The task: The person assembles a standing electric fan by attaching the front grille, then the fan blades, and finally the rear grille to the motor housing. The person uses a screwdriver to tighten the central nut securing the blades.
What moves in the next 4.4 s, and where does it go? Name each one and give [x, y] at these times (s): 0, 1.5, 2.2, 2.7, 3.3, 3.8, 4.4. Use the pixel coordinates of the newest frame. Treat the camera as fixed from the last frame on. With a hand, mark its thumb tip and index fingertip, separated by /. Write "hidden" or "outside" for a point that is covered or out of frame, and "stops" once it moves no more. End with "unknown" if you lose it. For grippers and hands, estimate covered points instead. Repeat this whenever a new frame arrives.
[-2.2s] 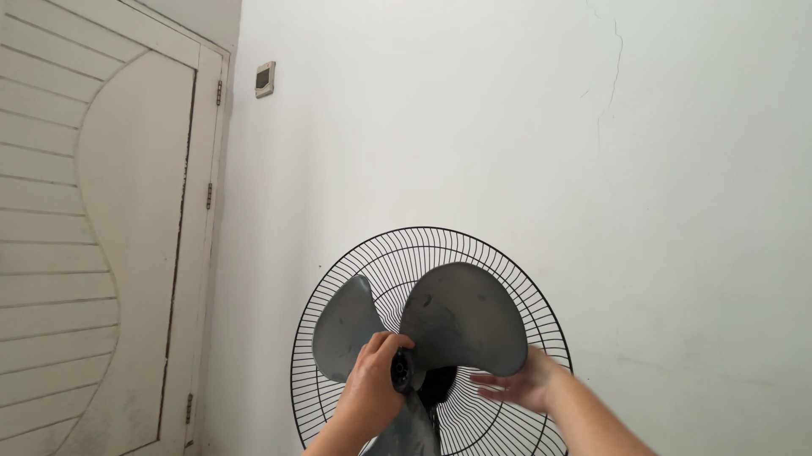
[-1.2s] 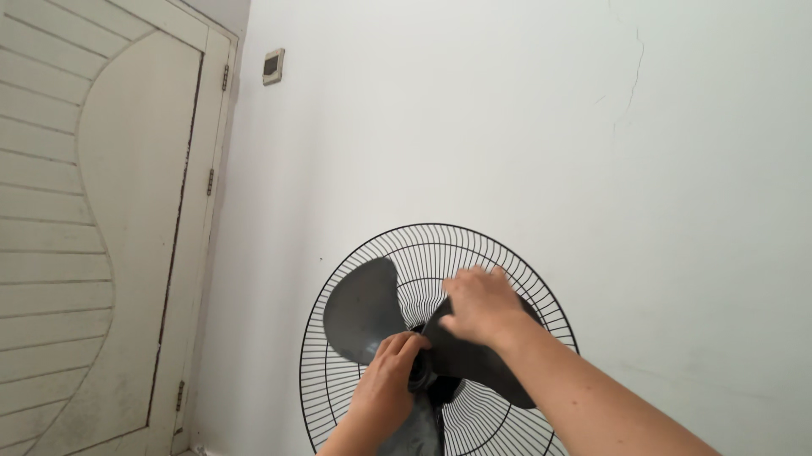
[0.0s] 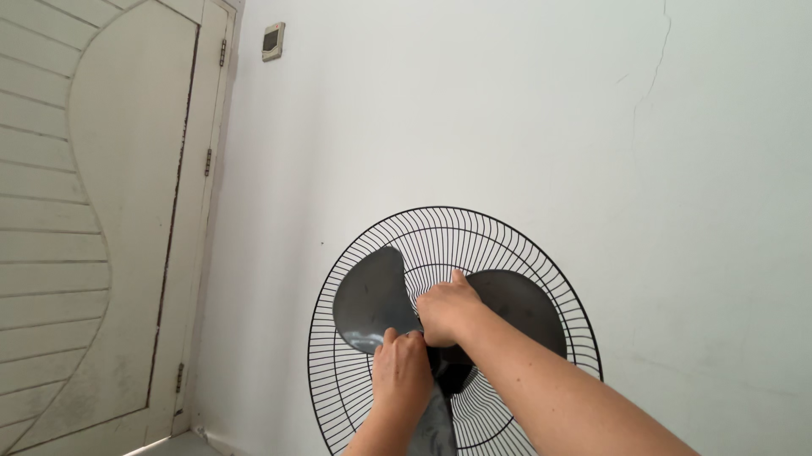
left hand: [417, 359]/[420, 358] [428, 358]/[427, 356] [431, 354]/[432, 357] [431, 354]/[432, 356] [431, 347]/[424, 356] [424, 351]/[421, 357] [419, 351]/[416, 353]
right hand: [434, 334]/[434, 324] [438, 354]/[446, 335] [444, 354]/[449, 338] [442, 354]/[446, 331] [426, 326]/[424, 322] [421, 298]/[419, 301] [456, 357]/[450, 357]

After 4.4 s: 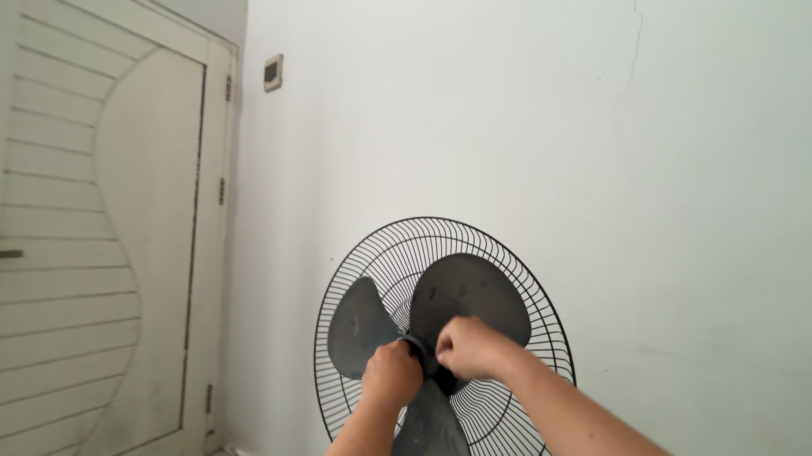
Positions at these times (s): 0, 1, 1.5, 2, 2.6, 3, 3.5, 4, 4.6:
dark grey three-blade fan propeller: [416, 355] [414, 349] [413, 351] [414, 353] [412, 354] [407, 353] [395, 354] [388, 352] [390, 350]
left hand: [411, 354]/[410, 356] [409, 362]/[407, 356] [407, 371]/[404, 362] [405, 364]/[404, 362] [402, 367]/[400, 361] [393, 364]/[390, 362] [385, 370]/[379, 364] [373, 368]/[373, 363] [366, 369]/[371, 364]
right hand: [443, 357]/[439, 358] [419, 369]/[431, 364] [417, 379]/[433, 371] [424, 389]/[430, 363] [427, 373]/[423, 366] [423, 378]/[403, 368] [418, 387]/[398, 365] [417, 402]/[404, 360] [399, 407]/[410, 361]

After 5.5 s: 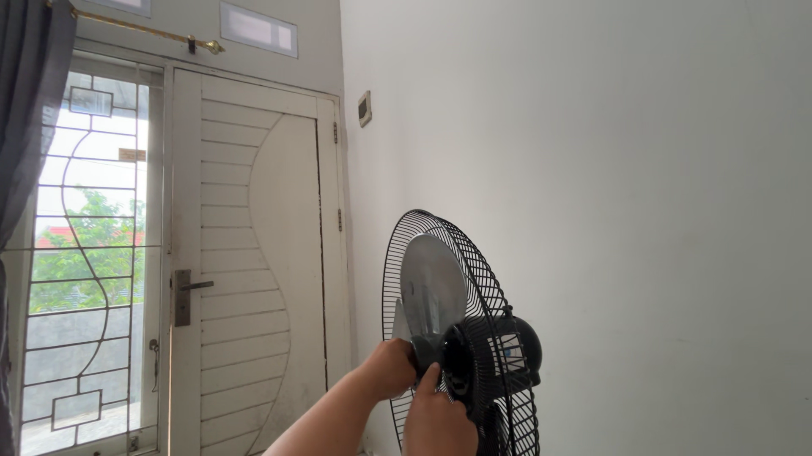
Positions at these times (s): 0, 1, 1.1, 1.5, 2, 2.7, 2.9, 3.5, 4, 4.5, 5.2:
dark grey three-blade fan propeller: [426, 348] [432, 349] [431, 349] [431, 352] [432, 358] [433, 359] [442, 357] [467, 352] [484, 353] [478, 354] [466, 340]
black standing fan with rear grille: [467, 357] [472, 353] [471, 354] [472, 359] [477, 361] [478, 360] [489, 360] [525, 361] [525, 359] [517, 350] [517, 350]
left hand: [412, 369]/[413, 367] [417, 359]/[417, 362] [415, 358]/[416, 362] [411, 363]/[415, 360] [419, 362]/[420, 366] [422, 362]/[420, 364] [430, 360]/[428, 362] [457, 361]/[450, 358] [484, 357]/[485, 358] [471, 362]/[474, 364] [495, 363]/[496, 366]
right hand: [426, 403]/[441, 367] [435, 411]/[442, 367] [434, 408]/[440, 368] [433, 413]/[435, 373] [444, 420]/[455, 363] [425, 422]/[457, 368] [435, 394]/[464, 384] [467, 383]/[488, 387] [507, 384]/[535, 387] [513, 362]/[525, 355] [585, 375]/[577, 377]

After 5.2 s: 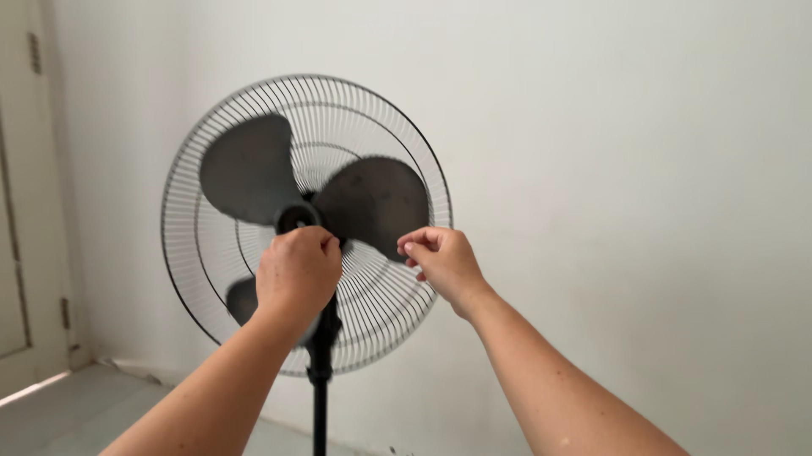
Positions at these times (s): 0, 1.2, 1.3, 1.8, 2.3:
left hand: [333, 242]/[331, 246] [526, 388]/[530, 387] [532, 405]/[536, 403] outside outside
right hand: [408, 245]/[400, 248] [588, 414]/[580, 414] [593, 437]/[584, 438] outside outside

